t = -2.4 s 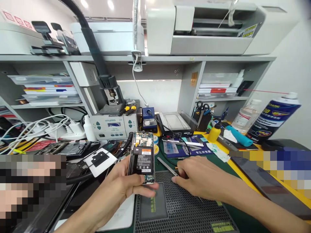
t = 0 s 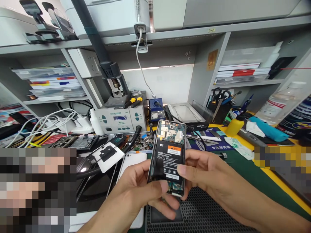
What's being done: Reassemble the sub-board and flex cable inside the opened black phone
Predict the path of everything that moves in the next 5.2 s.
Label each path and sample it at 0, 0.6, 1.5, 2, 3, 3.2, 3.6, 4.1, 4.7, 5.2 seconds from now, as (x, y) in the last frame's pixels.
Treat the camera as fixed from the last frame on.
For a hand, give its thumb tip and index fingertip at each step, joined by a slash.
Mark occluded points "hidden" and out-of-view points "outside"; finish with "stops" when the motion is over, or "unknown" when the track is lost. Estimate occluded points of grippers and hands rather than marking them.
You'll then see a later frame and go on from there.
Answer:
opened black phone: (169, 157) (157, 161) (155, 163) (155, 164) (154, 164) (154, 163) (154, 163) (156, 163) (160, 163) (162, 161)
left hand: (174, 181)/(179, 174) (168, 170)/(174, 177) (171, 176)/(170, 195) (170, 176)/(170, 192) (171, 177)/(174, 185) (171, 177)/(172, 187) (171, 180)/(170, 193) (171, 179)/(174, 191) (175, 185)/(176, 188) (176, 184)/(177, 177)
right hand: (175, 168)/(168, 167) (176, 175)/(176, 182) (174, 175)/(171, 187) (173, 175)/(172, 184) (172, 176)/(178, 192) (173, 177)/(180, 195) (171, 176)/(181, 198) (173, 177)/(178, 198) (179, 190)/(187, 209) (175, 186)/(174, 191)

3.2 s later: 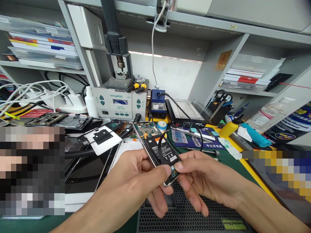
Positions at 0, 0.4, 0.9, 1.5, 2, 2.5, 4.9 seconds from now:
opened black phone: (157, 151) (158, 151) (160, 151) (167, 151) (167, 150) (167, 150) (149, 146)
left hand: (177, 165)/(176, 175) (176, 168)/(174, 179) (176, 167)/(177, 178) (183, 173)/(179, 176) (182, 172)/(179, 166) (185, 174)/(183, 167) unknown
right hand: (175, 166)/(182, 183) (174, 164)/(183, 185) (176, 166)/(180, 186) (185, 178)/(191, 195) (178, 174)/(176, 179) (177, 173)/(177, 184) (156, 181)/(163, 190)

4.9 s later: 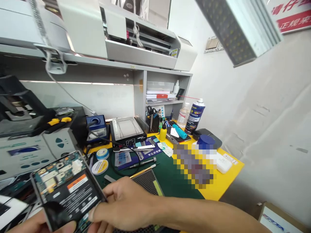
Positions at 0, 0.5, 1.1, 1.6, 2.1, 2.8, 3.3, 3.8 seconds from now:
opened black phone: (70, 192) (77, 195) (31, 189) (10, 192) (26, 192) (64, 223) outside outside
curved metal tweezers: (111, 179) (111, 179) (111, 179) (127, 187) (140, 167) (154, 148) (126, 180) (132, 181)
right hand: (85, 231)/outside (94, 223)/outside (114, 164)/(115, 173) (125, 190)/(126, 184) (138, 171)/(145, 173) (147, 141)/(148, 142) (115, 198)/(126, 195) (120, 195)/(124, 203)

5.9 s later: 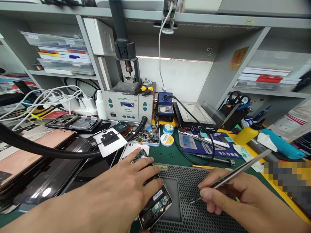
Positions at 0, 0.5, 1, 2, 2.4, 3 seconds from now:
opened black phone: (148, 191) (151, 189) (154, 187) (148, 195) (145, 198) (145, 197)
curved metal tweezers: (231, 176) (229, 173) (216, 185) (210, 176) stops
green precision screwdriver: (214, 159) (214, 159) (214, 159) (259, 152) (201, 199) (172, 195)
right hand: (200, 187)/(199, 191) (200, 175)/(207, 198) (223, 193)/(228, 195) (261, 149)/(262, 157) (205, 184)/(225, 212) (179, 180)/(189, 202)

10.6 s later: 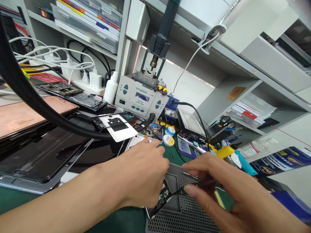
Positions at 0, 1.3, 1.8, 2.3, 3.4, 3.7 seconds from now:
opened black phone: (156, 193) (157, 194) (158, 194) (158, 194) (164, 187) (160, 188)
green precision screwdriver: hidden (197, 190) hidden hidden (212, 177) (209, 186)
left hand: (165, 177)/(159, 177) (166, 179)/(158, 178) (165, 178)/(158, 178) (166, 178)/(158, 177) (171, 169)/(164, 177) (168, 163)/(160, 171)

